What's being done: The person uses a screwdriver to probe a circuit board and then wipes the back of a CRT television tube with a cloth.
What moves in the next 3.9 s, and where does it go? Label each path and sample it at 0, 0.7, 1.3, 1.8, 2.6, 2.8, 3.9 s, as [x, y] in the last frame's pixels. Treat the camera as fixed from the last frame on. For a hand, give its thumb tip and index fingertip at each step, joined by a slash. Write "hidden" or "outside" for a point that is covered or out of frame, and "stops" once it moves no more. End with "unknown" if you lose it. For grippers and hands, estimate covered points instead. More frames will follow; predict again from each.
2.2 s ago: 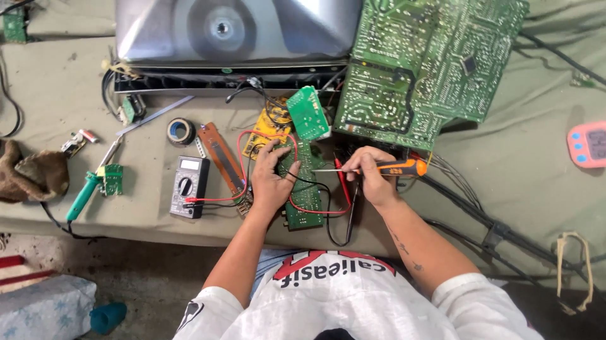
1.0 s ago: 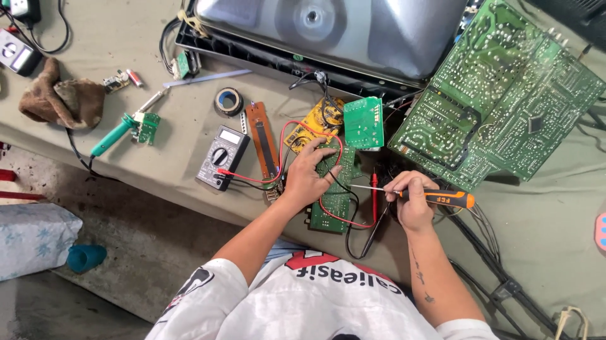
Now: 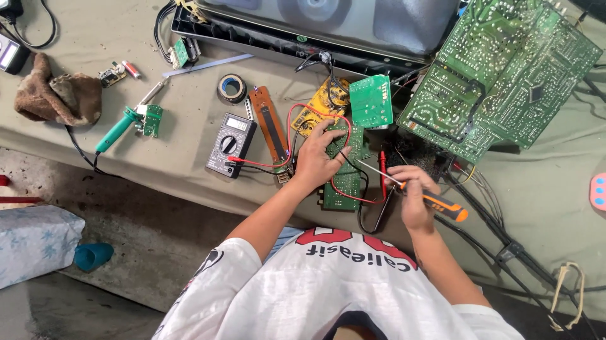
orange and black screwdriver: [426, 195] [409, 208] [415, 204] [475, 222] [514, 184] [498, 186] hidden
black cloth: [415, 157] [415, 157] [415, 157] [415, 157] [422, 172] [419, 180] [372, 134]
left hand: [348, 149]/[344, 132] [349, 150]/[345, 136] [335, 162]/[336, 130] [397, 190]/[406, 174] [404, 183]/[404, 184] [403, 189]/[404, 184] [367, 136]/[366, 116]
right hand: [410, 177]/[392, 182] [389, 194]/[378, 189] [394, 188]/[382, 187] [460, 194]/[442, 190] [504, 166]/[517, 160] [488, 173]/[506, 162] [445, 160]/[438, 121]

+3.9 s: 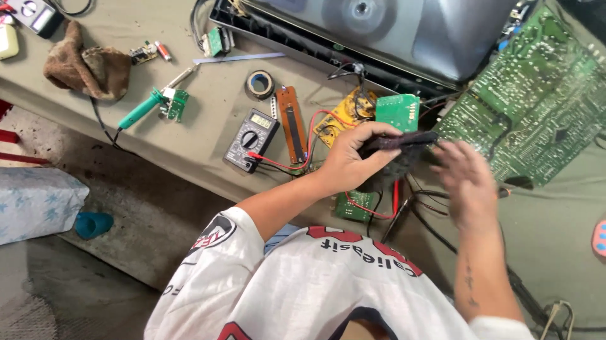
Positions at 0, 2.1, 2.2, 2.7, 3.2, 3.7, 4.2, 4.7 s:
black cloth: [402, 151] outside outside outside [449, 0] outside outside [451, 9]
right hand: [464, 185]/[460, 145] outside outside outside outside outside outside outside

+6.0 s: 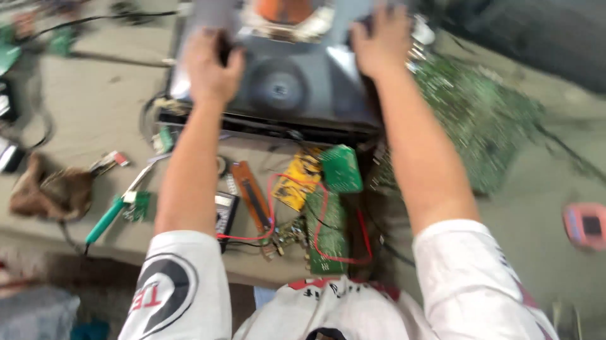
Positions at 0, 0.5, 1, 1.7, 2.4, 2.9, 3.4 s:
black cloth: [371, 28] [364, 52] [362, 44] [358, 32] [344, 62] [362, 24] outside
right hand: [355, 24]/[380, 3] [348, 52]/[375, 28] unknown

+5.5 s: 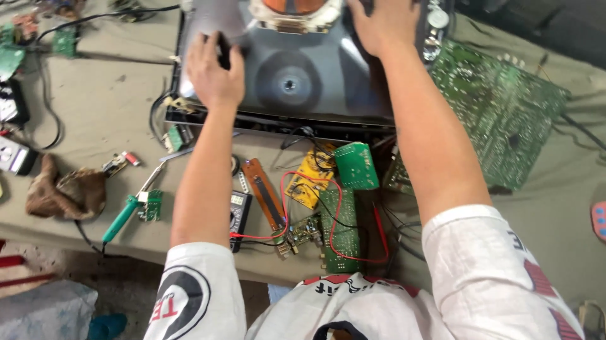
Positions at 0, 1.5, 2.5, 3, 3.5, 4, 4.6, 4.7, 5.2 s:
black cloth: [367, 8] [280, 72] [244, 32] [237, 32] [240, 31] [244, 32] [235, 20] [231, 15] [219, 20]
left hand: [234, 47]/[216, 31] [297, 87]/[263, 55] [242, 46]/[226, 23] [239, 45]/[222, 24] [238, 46]/[222, 24] [240, 45]/[222, 24] [233, 30]/[214, 9] [227, 24]/[207, 4] [211, 32]/[195, 13]
right hand: outside [378, 23]/[403, 1] [316, 107]/[308, 79] unknown

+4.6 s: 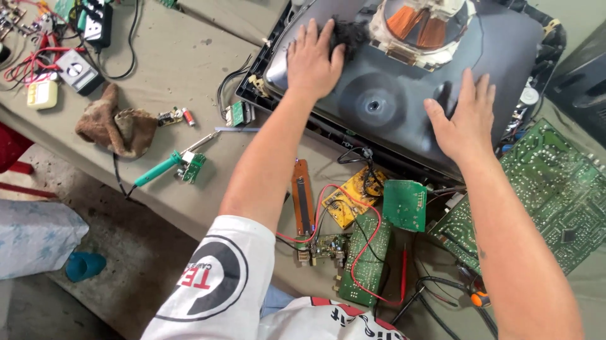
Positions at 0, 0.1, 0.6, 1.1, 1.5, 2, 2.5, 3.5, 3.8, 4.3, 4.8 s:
black cloth: [347, 36] [344, 30] [328, 30] [338, 43] [341, 8] [323, 57] [330, 37] [333, 62] [338, 18] [333, 32] [327, 79]
left hand: [343, 44]/[331, 19] [339, 36]/[326, 13] [318, 38]/[308, 16] [334, 55]/[326, 27] [338, 16]/outside [317, 71]/[305, 45] [321, 52]/[315, 28] [332, 79]/[324, 47] [334, 31]/[326, 7] [327, 42]/[320, 19] [328, 95]/[320, 62]
right hand: [429, 100]/[469, 71] [430, 100]/[472, 72] [427, 98]/[467, 72] [427, 100]/[467, 76] [425, 103]/[465, 77] [424, 106]/[463, 82] [421, 111]/[463, 88] [424, 106]/[462, 82] stops

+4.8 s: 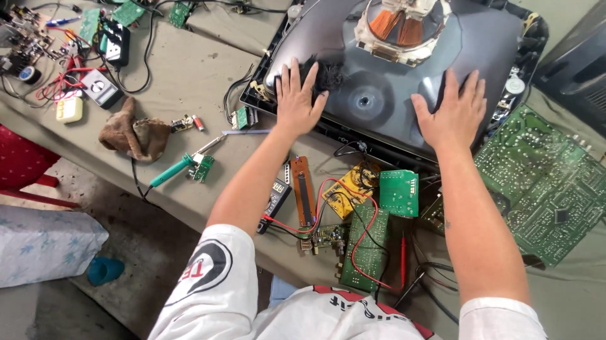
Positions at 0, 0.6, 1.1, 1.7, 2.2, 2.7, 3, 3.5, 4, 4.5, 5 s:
black cloth: [324, 76] [298, 31] [324, 68] [330, 21] [326, 69] [326, 61] [323, 36] [324, 52] [330, 23] [321, 71] [341, 26]
left hand: [326, 90]/[316, 60] [297, 42]/[287, 29] [327, 85]/[314, 57] [332, 31]/[320, 11] [326, 87]/[314, 59] [328, 78]/[316, 49] [321, 49]/[307, 30] [328, 67]/[313, 40] [335, 36]/[318, 14] [327, 91]/[311, 61] [342, 40]/[332, 17]

